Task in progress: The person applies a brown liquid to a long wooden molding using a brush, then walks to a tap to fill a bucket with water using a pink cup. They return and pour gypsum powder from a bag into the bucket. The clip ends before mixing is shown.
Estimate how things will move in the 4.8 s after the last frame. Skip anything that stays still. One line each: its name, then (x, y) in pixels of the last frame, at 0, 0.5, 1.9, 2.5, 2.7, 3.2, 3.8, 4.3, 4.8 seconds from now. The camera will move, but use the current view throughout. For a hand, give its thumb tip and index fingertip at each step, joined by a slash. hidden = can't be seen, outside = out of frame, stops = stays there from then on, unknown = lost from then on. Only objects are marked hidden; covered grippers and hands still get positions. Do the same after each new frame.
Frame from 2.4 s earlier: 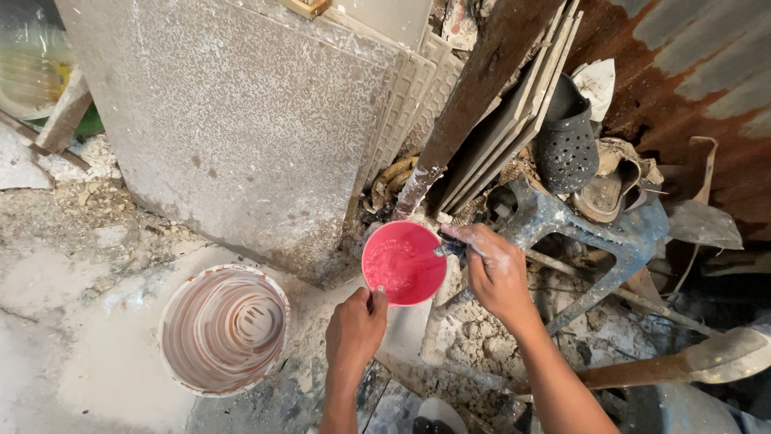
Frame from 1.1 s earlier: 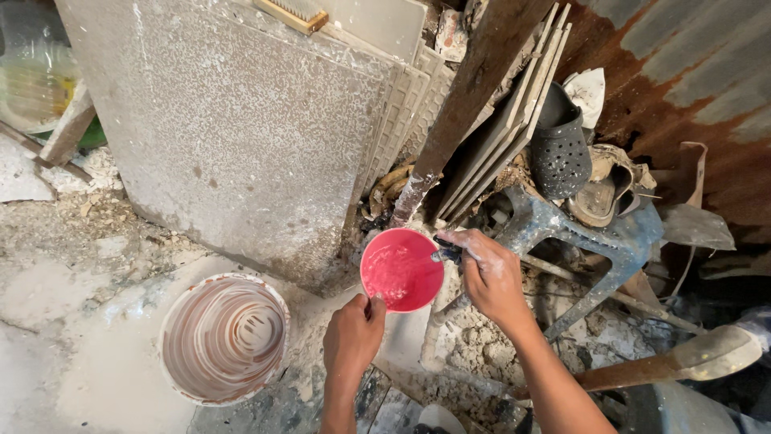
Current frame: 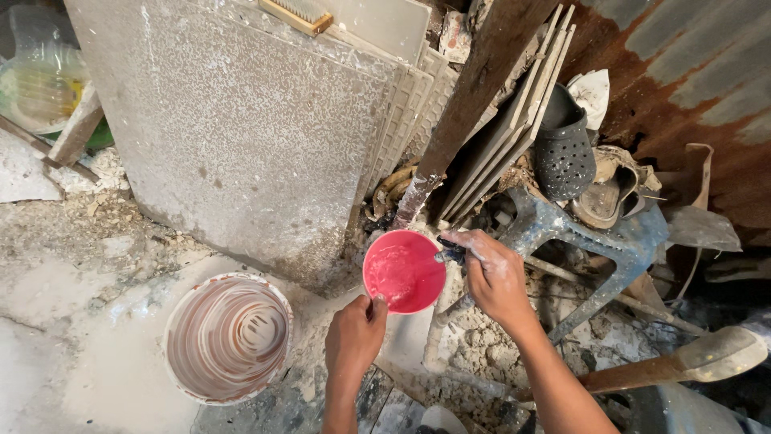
left hand: (382, 301)/(373, 320) (381, 300)/(374, 320) (386, 297)/(378, 314) stops

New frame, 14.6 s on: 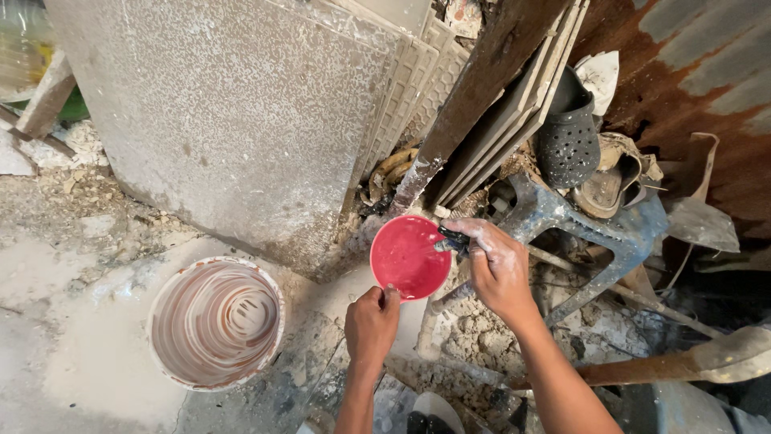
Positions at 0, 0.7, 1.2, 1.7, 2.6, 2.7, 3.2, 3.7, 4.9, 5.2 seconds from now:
pink plastic cup with handle: (411, 257) (381, 258) (247, 304) (220, 330) (168, 352) (164, 354) (174, 329) (333, 261) (400, 257) (398, 257)
metal tap with black handle: (453, 241) (455, 247) (455, 247) (455, 247) (455, 247) (455, 247) (455, 247) (455, 247) (438, 251) (440, 251)
left hand: (392, 287)/(389, 311) (363, 296)/(362, 320) (249, 347)/(255, 359) (237, 359)/(236, 375) (214, 371)/(204, 383) (213, 373)/(202, 382) (210, 369)/(198, 363) (321, 311)/(309, 314) (394, 303)/(386, 313) (393, 302)/(383, 311)
right hand: (482, 240)/(450, 224) (500, 247)/(484, 248) (324, 291)/(314, 291) (280, 329)/(277, 329) (284, 330)/(283, 329) (285, 329)/(284, 329) (318, 317)/(307, 305) (507, 289)/(491, 269) (437, 239)/(436, 223) (445, 236)/(440, 224)

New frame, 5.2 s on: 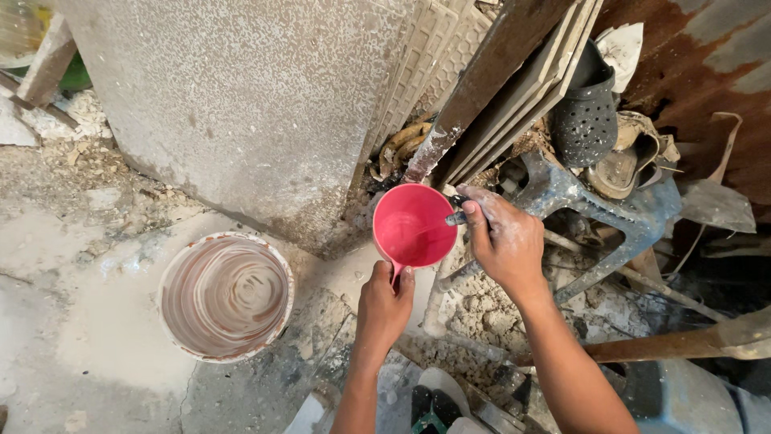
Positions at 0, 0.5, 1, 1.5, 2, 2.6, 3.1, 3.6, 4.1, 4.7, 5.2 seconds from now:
pink plastic cup with handle: (414, 225) (408, 226) (405, 227) (406, 233) (403, 234) (401, 235) (400, 238) (402, 239) (400, 240) (391, 240) (391, 240)
left hand: (408, 270)/(398, 279) (400, 270)/(394, 281) (397, 270)/(389, 283) (390, 269)/(386, 287) (387, 269)/(383, 285) (385, 272)/(381, 291) (384, 273)/(378, 291) (383, 275)/(380, 292) (384, 274)/(378, 289) (374, 273)/(371, 291) (373, 274)/(370, 292)
right hand: (467, 200)/(461, 189) (476, 198)/(466, 190) (487, 210)/(466, 189) (487, 209)/(465, 192) (487, 212)/(464, 191) (485, 216)/(462, 196) (480, 219)/(460, 200) stops

